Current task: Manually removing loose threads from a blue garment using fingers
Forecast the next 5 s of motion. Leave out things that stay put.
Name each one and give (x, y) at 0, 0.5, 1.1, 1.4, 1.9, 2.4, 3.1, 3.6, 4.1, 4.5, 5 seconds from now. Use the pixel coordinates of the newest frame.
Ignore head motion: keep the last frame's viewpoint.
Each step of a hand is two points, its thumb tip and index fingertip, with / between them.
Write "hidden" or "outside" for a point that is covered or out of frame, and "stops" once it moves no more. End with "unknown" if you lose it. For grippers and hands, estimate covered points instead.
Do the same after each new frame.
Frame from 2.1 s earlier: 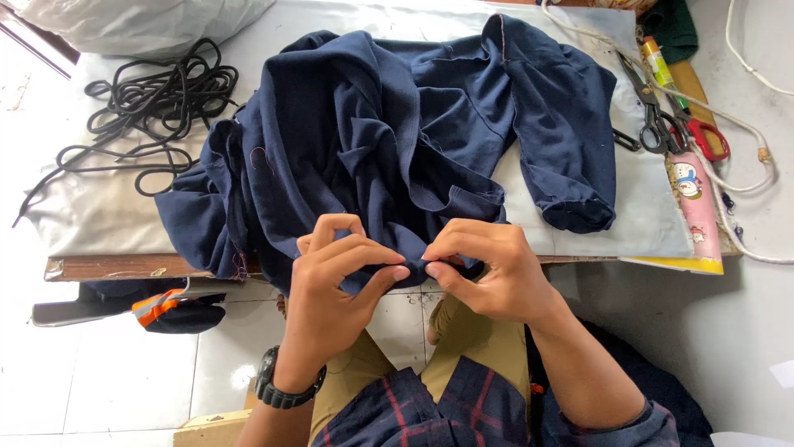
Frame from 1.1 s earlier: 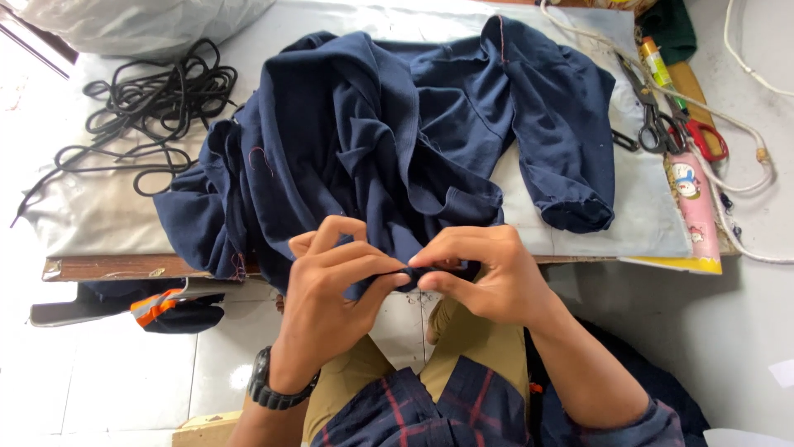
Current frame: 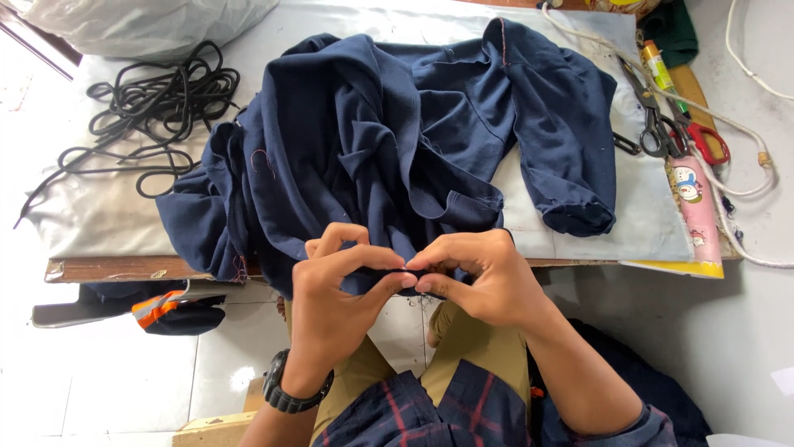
navy blue hoodie: (388, 161) (389, 159) (388, 159) (389, 158) (392, 162) (403, 156) (398, 154) stops
left hand: (415, 276)/(400, 268) (402, 271)/(397, 263) (404, 266)/(397, 271) (379, 257)/(371, 262) (419, 268)/(412, 270) (435, 265)/(432, 271) (426, 268)/(423, 274) (415, 256)/(406, 265) (421, 262)/(387, 289) (400, 262)/(393, 256) (404, 264)/(401, 272)
right hand: (415, 284)/(409, 265) (425, 260)/(421, 261) (417, 283)/(418, 262) (434, 270)/(438, 269) (422, 272)/(426, 269) (440, 272)/(441, 274) (429, 285)/(434, 270) (436, 271)/(430, 249) (419, 267)/(418, 262) (409, 269)/(407, 268) (400, 269)/(399, 252)

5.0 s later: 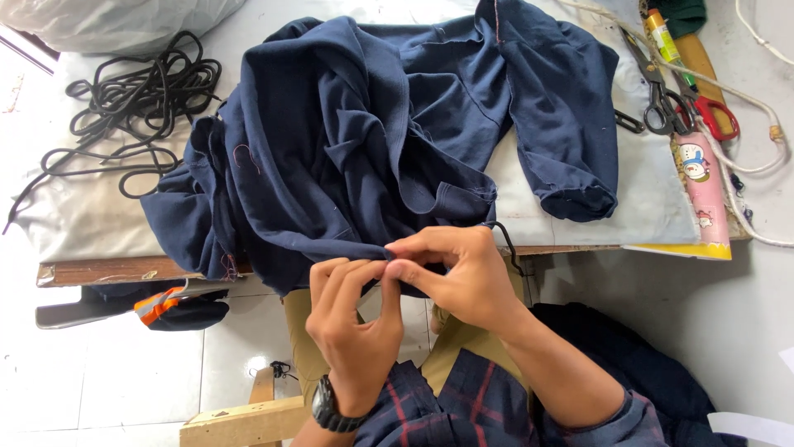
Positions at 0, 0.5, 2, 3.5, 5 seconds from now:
left hand: (393, 262)/(389, 270) (405, 270)/(386, 276) (397, 241)/(398, 250) (419, 222)/(415, 221) (412, 242)/(397, 232)
right hand: (389, 267)/(388, 249) (392, 241)/(392, 253) (401, 247)/(400, 251) (424, 222)/(425, 223) (414, 244)/(416, 234)

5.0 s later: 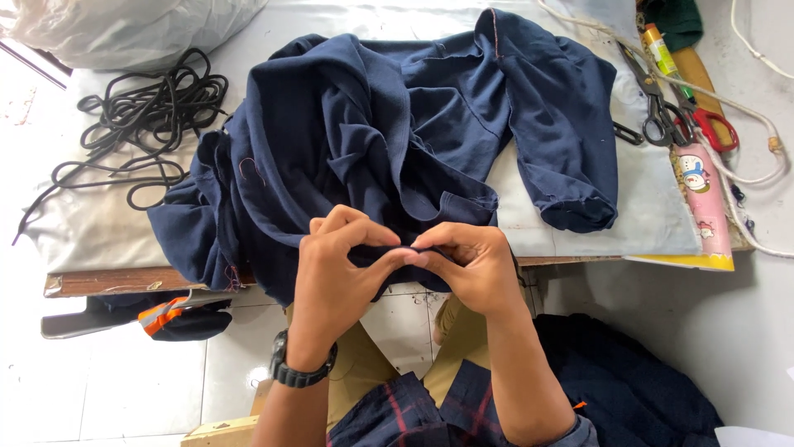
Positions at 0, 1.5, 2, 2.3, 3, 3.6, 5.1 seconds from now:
left hand: (412, 253)/(397, 243) (389, 258)/(381, 254) (399, 269)/(390, 257) (393, 259)/(355, 249) (372, 269)/(380, 277) (369, 283)/(384, 288) (390, 284)/(393, 269)
right hand: (414, 255)/(415, 246) (414, 259)/(407, 258) (400, 264)/(391, 264) (404, 267)/(393, 274) (389, 281)/(384, 272) (390, 286)/(388, 273) (405, 258)/(398, 259)

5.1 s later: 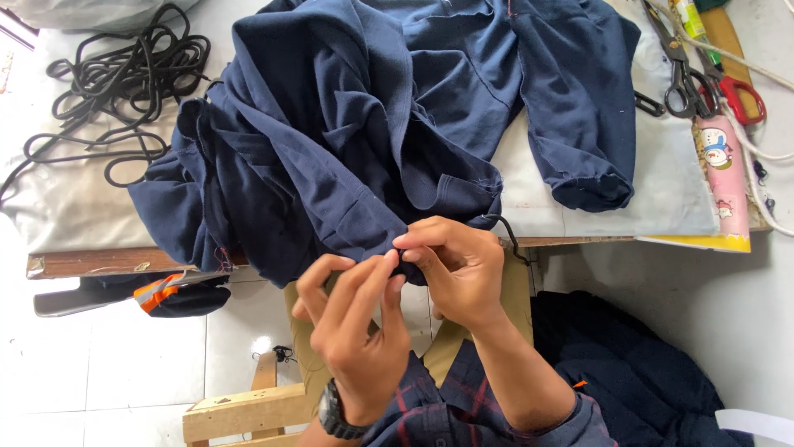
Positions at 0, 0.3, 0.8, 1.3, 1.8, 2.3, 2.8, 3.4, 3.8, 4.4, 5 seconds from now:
left hand: (392, 272)/(394, 256) (384, 263)/(375, 247) (380, 256)/(381, 258) (373, 261)/(371, 262) (378, 269)/(371, 247) (415, 285)/(392, 261) (391, 276)/(390, 269) (399, 282)/(388, 262) (399, 279)/(391, 270) (393, 278)/(373, 262) (395, 282)/(389, 273)
right hand: (408, 244)/(400, 244) (399, 251)/(392, 241) (394, 273)/(395, 252) (391, 273)/(396, 267) (393, 269)/(390, 259) (395, 270)/(395, 255) (398, 265)/(388, 259) (396, 270)/(393, 250) (399, 272)/(393, 265) (393, 273)/(392, 265) (393, 265)/(387, 264)

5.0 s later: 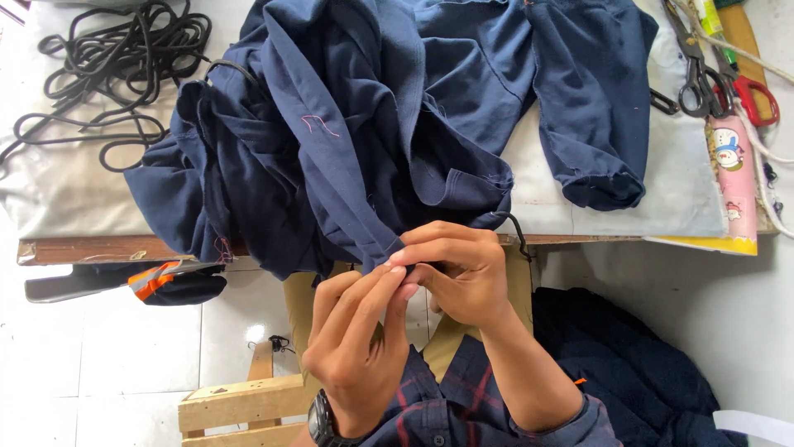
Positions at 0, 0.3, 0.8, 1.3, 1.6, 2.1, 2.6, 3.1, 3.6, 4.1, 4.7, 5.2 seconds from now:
left hand: (407, 279)/(401, 270) (407, 276)/(387, 257) (405, 273)/(405, 260) (373, 258)/(400, 238) (401, 250)/(405, 257) (393, 246)/(393, 247) (407, 250)/(400, 247) (387, 247)/(381, 250) (235, 211)/(239, 214) (341, 221)/(333, 229) (404, 244)/(392, 227) (387, 259)/(403, 260)
right hand: (404, 260)/(397, 259) (405, 261)/(405, 259) (418, 265)/(412, 249) (430, 263)/(418, 254) (429, 256)/(421, 263) (427, 258)/(420, 242) (420, 248)/(421, 245) (431, 257)/(432, 241) (499, 238)/(500, 225) (484, 239)/(485, 191) (425, 248)/(415, 245) (424, 255)/(422, 267)

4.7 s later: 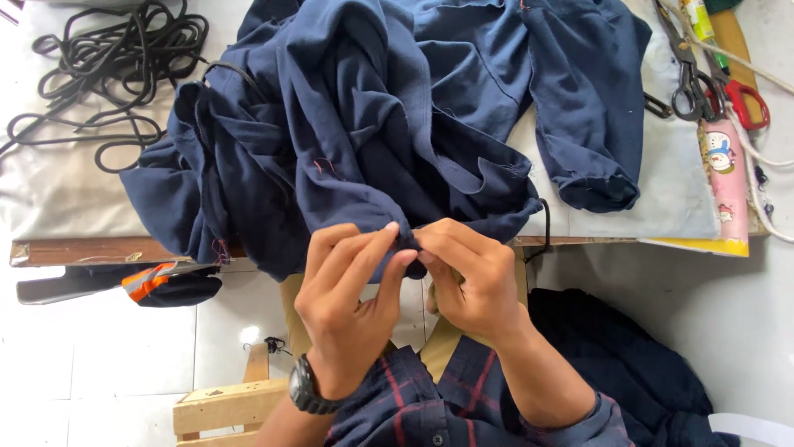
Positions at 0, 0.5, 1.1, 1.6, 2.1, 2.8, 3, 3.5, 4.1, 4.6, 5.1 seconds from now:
left hand: (406, 245)/(394, 229) (389, 260)/(404, 261) (386, 272)/(415, 277) (397, 259)/(399, 263) (411, 261)/(412, 264) (414, 259)/(411, 261) (414, 255)/(401, 268) (383, 235)/(398, 257) (363, 230)/(367, 259) (388, 248)/(394, 259) (327, 216)/(354, 235)
right hand: (427, 250)/(416, 246) (426, 257)/(423, 268) (425, 266)/(410, 252) (412, 264)/(408, 260) (420, 282)/(424, 256) (422, 260)/(424, 266) (415, 298)/(416, 250) (417, 263)/(418, 257) (421, 257)/(425, 257) (411, 262)/(412, 265) (435, 262)/(442, 257)

